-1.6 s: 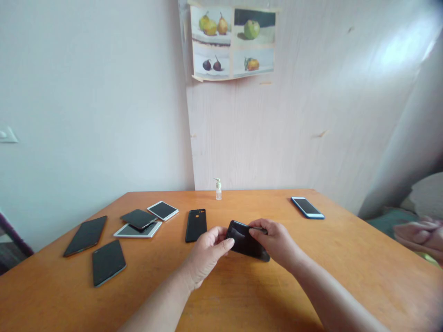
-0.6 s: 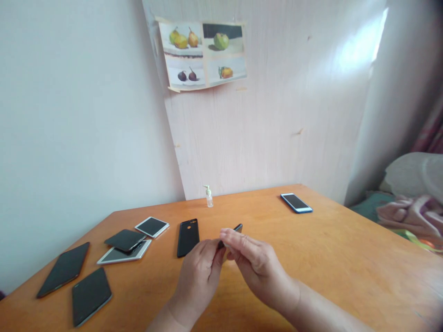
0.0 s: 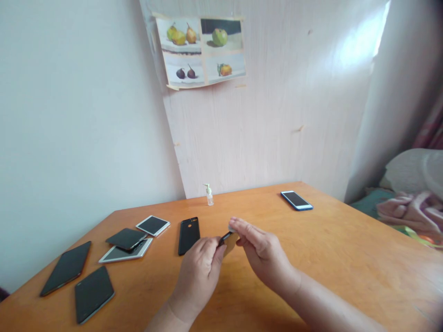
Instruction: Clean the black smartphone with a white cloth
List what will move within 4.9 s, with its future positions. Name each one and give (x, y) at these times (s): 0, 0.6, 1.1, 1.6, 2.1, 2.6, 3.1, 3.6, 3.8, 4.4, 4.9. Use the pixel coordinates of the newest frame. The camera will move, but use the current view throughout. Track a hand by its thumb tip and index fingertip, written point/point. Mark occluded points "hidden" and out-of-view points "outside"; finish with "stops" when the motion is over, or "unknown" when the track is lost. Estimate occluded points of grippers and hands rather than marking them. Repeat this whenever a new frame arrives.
black smartphone: (229, 240) (228, 239) (225, 242) (230, 261) (233, 253) (232, 253) (227, 264) (227, 264) (229, 259) stops
small white cloth: (232, 228) (234, 227) (246, 219) (244, 253) (245, 251) (245, 245) (228, 250) (232, 243) (233, 248) (234, 255) (239, 245)
left hand: (223, 249)/(226, 250) (221, 248)/(223, 248) (215, 243)/(216, 250) (217, 239)/(220, 240) (240, 274)/(223, 234) (239, 278)/(229, 244) (223, 245)/(226, 249) (229, 250)/(227, 247) (243, 288)/(227, 245) (227, 279)/(222, 242) (231, 282)/(219, 253)
right hand: (243, 242)/(229, 227) (247, 238)/(231, 224) (253, 219)/(247, 214) (232, 240)/(238, 250) (236, 240)/(244, 250) (241, 236)/(242, 239) (234, 241)/(236, 245) (237, 242)/(236, 243) (243, 249)/(235, 251) (237, 253)/(239, 258) (244, 246)/(239, 249)

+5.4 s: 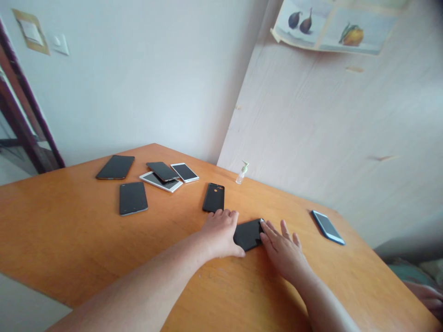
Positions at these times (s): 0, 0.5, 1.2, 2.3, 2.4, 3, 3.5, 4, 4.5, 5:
small white cloth: (262, 222) (262, 217) hidden (269, 231) (263, 232) (235, 245) (238, 238) (246, 226) (233, 228) (246, 222)
left hand: (244, 256)/(240, 220) (245, 257)/(240, 214) (242, 248)/(240, 216) (238, 252)/(235, 234) (235, 248)/(236, 234) (229, 237)/(235, 234) (229, 236)/(235, 234) (229, 236)/(236, 234) (228, 234)/(237, 217) (229, 235)/(236, 210)
right hand: (264, 236)/(260, 223) (261, 229)/(260, 217) (243, 247)/(236, 230) (270, 245)/(267, 233) (265, 250)/(261, 234) (248, 271)/(236, 246) (249, 260)/(238, 239) (253, 242)/(246, 227) (243, 248)/(235, 230) (251, 238)/(244, 223)

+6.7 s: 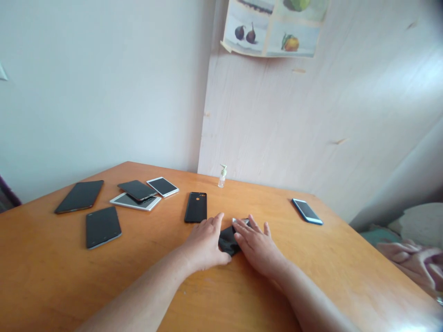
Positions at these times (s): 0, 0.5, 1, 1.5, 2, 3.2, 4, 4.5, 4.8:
small white cloth: (235, 221) (235, 226) (237, 240) (229, 246) (235, 240) (236, 226) (238, 219) (246, 218) (243, 222)
left hand: (227, 257)/(223, 215) (228, 257)/(223, 216) (228, 255)/(225, 220) (229, 255)/(226, 223) (226, 257)/(225, 224) (226, 253)/(223, 215) (227, 255)/(220, 209) (227, 253)/(222, 210) (228, 253)/(222, 213)
right hand: (237, 236)/(232, 224) (237, 244)/(232, 229) (244, 261)/(234, 239) (243, 269)/(227, 250) (246, 256)/(233, 241) (238, 241)/(229, 228) (238, 232)/(233, 222) (242, 233)/(240, 222) (243, 237)/(237, 227)

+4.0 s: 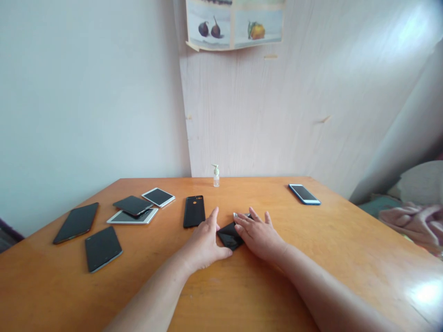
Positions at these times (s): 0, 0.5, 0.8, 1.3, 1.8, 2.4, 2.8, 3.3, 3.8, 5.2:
black smartphone: (235, 233) (237, 231) (238, 231) (241, 230) (238, 231) (244, 229) (252, 233) (257, 236) stops
small white cloth: (235, 216) (243, 213) (241, 218) (229, 242) (251, 214) (256, 209) (254, 211) (239, 222) (232, 222) (240, 224)
left hand: (229, 253)/(216, 209) (229, 251)/(218, 210) (229, 251)/(219, 212) (231, 250)/(219, 212) (228, 251)/(222, 215) (231, 251)/(226, 222) (241, 242)/(236, 228) (231, 221)/(231, 228) (223, 216)/(224, 222) (245, 233)/(240, 230)
right hand: (236, 229)/(232, 220) (241, 229)/(238, 219) (242, 232)/(236, 223) (237, 253)/(224, 250) (249, 229)/(246, 219) (261, 213)/(253, 209) (260, 208)/(257, 207) (249, 209)/(239, 225) (238, 231)/(239, 233) (244, 219)/(247, 228)

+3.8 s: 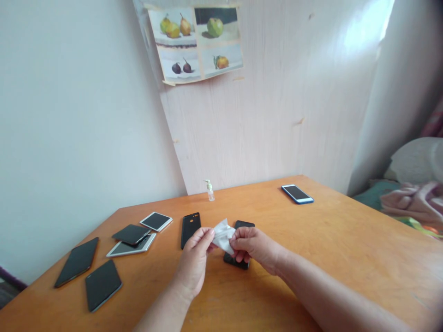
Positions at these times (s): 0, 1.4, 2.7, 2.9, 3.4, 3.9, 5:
small white cloth: (224, 236) (230, 238) (222, 242) (228, 245) (228, 247) (229, 240) (230, 243)
left hand: (214, 232)/(216, 237) (234, 246)/(232, 244) (206, 228)/(216, 235) (215, 232)/(221, 241) (226, 241)/(223, 245) (218, 234)/(215, 237) (227, 240)/(226, 244)
right hand: (231, 245)/(233, 246) (232, 232)/(238, 240) (231, 234)/(237, 235) (233, 232)/(237, 235) (233, 232)/(232, 229) (233, 229)/(237, 238) (228, 237)/(229, 238)

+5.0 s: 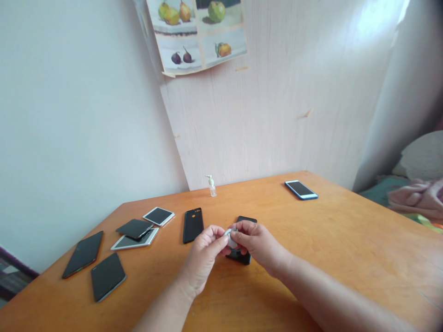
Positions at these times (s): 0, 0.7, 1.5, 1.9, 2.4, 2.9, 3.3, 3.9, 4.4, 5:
black smartphone: (242, 242) (239, 241) (232, 238) (228, 239) (225, 244) (221, 247) (217, 250) stops
small white cloth: (232, 239) (243, 223) (249, 227) (245, 229) (241, 230) (239, 232) (233, 234) (228, 242) (236, 241) (227, 240)
left hand: (228, 235)/(227, 239) (240, 248)/(228, 233) (234, 256)/(224, 233) (234, 256)/(223, 232) (231, 255)/(225, 236) (231, 250)/(226, 237) (230, 237)/(228, 226) (223, 232)/(228, 237) (227, 239)/(226, 237) (223, 235)/(223, 232)
right hand: (229, 233)/(230, 234) (242, 221)/(240, 224) (249, 227)/(246, 228) (239, 249)/(235, 240) (252, 233)/(240, 224) (244, 229)/(247, 232) (238, 228)/(240, 230) (236, 234)/(240, 234) (239, 229)/(238, 229) (231, 238)/(232, 242)

